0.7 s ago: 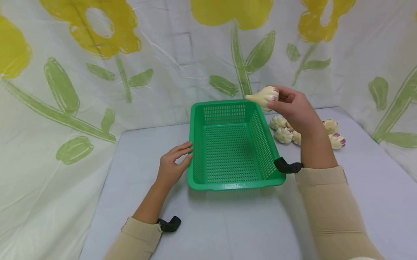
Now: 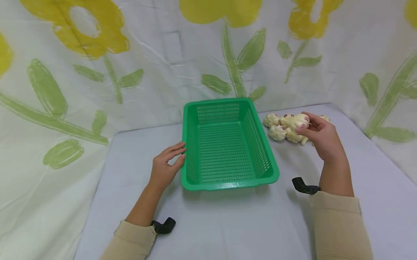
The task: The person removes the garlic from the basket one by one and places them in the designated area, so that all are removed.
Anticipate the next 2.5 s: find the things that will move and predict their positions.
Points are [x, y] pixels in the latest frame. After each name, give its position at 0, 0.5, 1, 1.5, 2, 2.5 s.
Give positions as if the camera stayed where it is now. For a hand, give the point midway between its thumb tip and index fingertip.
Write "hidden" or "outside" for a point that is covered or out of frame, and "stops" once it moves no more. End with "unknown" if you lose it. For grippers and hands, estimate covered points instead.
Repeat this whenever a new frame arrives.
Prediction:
white and purple garlic bulb: [298, 123] [289, 143] stops
right hand: [296, 122] [284, 141] [284, 145] [287, 143] stops

